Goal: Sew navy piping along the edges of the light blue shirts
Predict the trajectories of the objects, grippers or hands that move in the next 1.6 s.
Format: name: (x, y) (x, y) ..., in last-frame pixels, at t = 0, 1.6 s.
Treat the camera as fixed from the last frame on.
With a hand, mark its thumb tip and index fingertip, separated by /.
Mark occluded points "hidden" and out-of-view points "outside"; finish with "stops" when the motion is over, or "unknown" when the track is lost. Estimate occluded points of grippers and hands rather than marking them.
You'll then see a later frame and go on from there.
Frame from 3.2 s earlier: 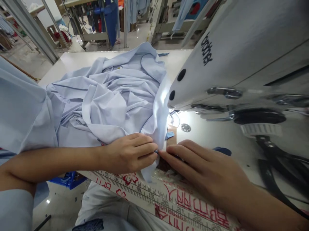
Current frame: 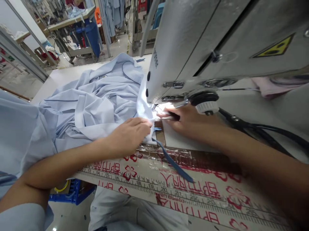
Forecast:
navy piping strip: (174, 163) (154, 128)
left hand: (145, 131)/(149, 130) (148, 141)/(148, 140)

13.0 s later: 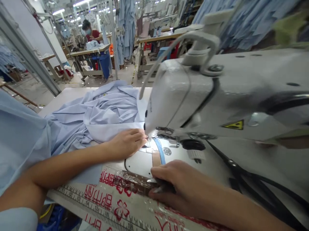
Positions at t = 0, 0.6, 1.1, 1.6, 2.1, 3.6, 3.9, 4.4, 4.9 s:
light blue shirt: (99, 119) (78, 147) (76, 150) (75, 147) (68, 145) (80, 150) (74, 148) (72, 147) (77, 143)
large black scissors: (244, 176) (244, 176) (218, 195) (200, 208) (159, 175) (162, 156) (161, 180) (157, 175) (177, 164)
small black thread snips: (162, 186) (130, 171) hidden hidden hidden hidden hidden hidden hidden
navy piping strip: (160, 151) (123, 163) (128, 182) (109, 165) (97, 182) (101, 220) stops
left hand: (145, 141)/(146, 142) (91, 168)/(94, 166) (100, 176)/(96, 180) (97, 162)/(101, 155) (96, 178)/(102, 166) (102, 172)/(108, 174) (97, 169)/(106, 164) (101, 175)/(104, 177) (106, 174)/(110, 176)
right hand: (151, 191)/(168, 194) (109, 169)/(122, 179) unknown

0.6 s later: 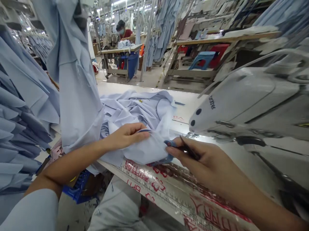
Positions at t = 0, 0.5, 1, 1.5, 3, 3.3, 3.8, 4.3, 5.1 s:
large black scissors: (275, 180) (255, 197) (238, 211) (194, 171) (203, 154) (196, 175) (191, 171) (216, 166) (195, 167)
navy piping strip: (170, 148) (178, 160) (158, 145) (152, 153) (156, 179) stops
left hand: (153, 140)/(148, 142) (159, 148)/(148, 153) (156, 137)/(152, 136) (163, 145)/(158, 142) (161, 145)/(159, 152) (158, 141)/(158, 142) (159, 147)/(159, 150) (163, 148)/(161, 152) (167, 143)/(166, 148)

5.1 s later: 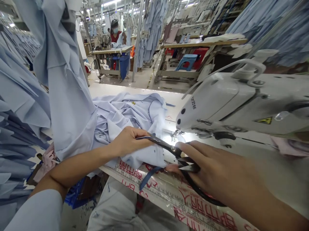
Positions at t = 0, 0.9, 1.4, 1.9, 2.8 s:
light blue shirt: (127, 123) (127, 143) (127, 155) (130, 161) (138, 161)
large black scissors: (183, 162) (190, 166) (194, 168) (224, 167) (210, 181)

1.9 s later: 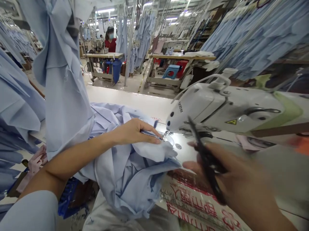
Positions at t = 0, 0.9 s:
light blue shirt: (128, 160) (136, 160)
large black scissors: (207, 160) (197, 174)
left hand: (163, 143)/(163, 141) (166, 138)/(168, 135)
right hand: (179, 157)/(185, 145) (176, 173)/(182, 150)

